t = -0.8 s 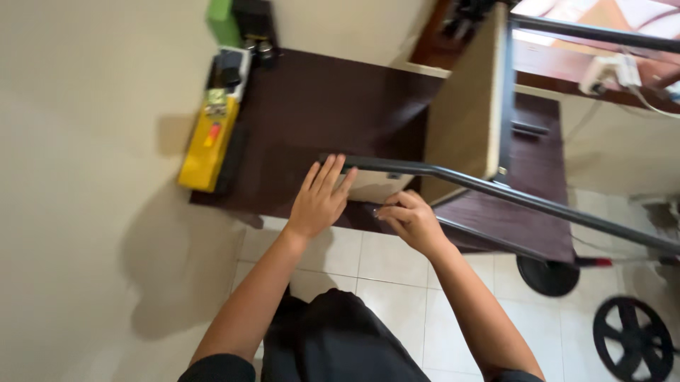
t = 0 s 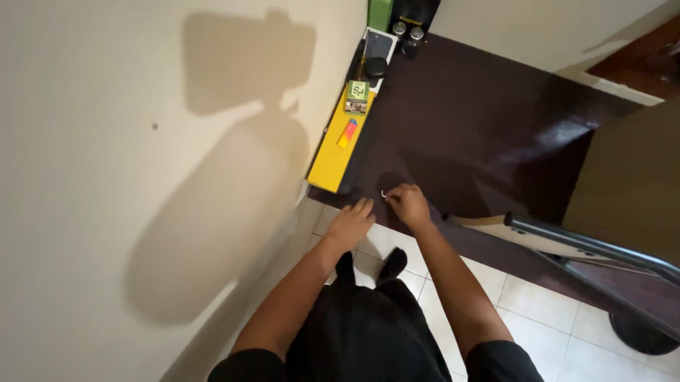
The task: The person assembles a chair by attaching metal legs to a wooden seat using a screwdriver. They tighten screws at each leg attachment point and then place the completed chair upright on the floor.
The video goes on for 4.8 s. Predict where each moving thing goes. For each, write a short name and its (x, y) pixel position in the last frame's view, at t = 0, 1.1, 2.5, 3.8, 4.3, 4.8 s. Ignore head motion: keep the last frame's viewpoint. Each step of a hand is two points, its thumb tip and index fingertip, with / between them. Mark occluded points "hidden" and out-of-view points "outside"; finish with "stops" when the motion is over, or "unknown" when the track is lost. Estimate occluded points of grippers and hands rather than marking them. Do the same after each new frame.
wooden chair with dark metal legs: (611, 207) (611, 207) (614, 216) outside outside outside
small silver hex key: (384, 194) (369, 216) stops
left hand: (365, 225)/(370, 216) (445, 251)/(443, 211) (494, 254)/(492, 249) (571, 378)/outside outside outside
right hand: (389, 200)/(388, 195) (585, 290)/(618, 287) (623, 253)/(634, 267) outside outside outside

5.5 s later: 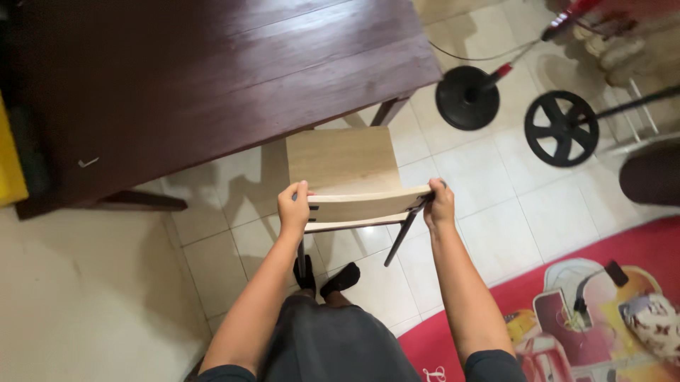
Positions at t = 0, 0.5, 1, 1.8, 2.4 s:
wooden chair with dark metal legs: (351, 189) (338, 180) (338, 177) (341, 185) (345, 193)
left hand: (303, 182)/(310, 194) (281, 183)/(288, 200) (289, 191)/(292, 207) (312, 239)/(302, 226) (319, 271)/(312, 248)
right hand: (433, 180)/(432, 184) (412, 181)/(413, 186) (413, 177)/(413, 184) (414, 196)/(410, 203) (421, 229)/(411, 216)

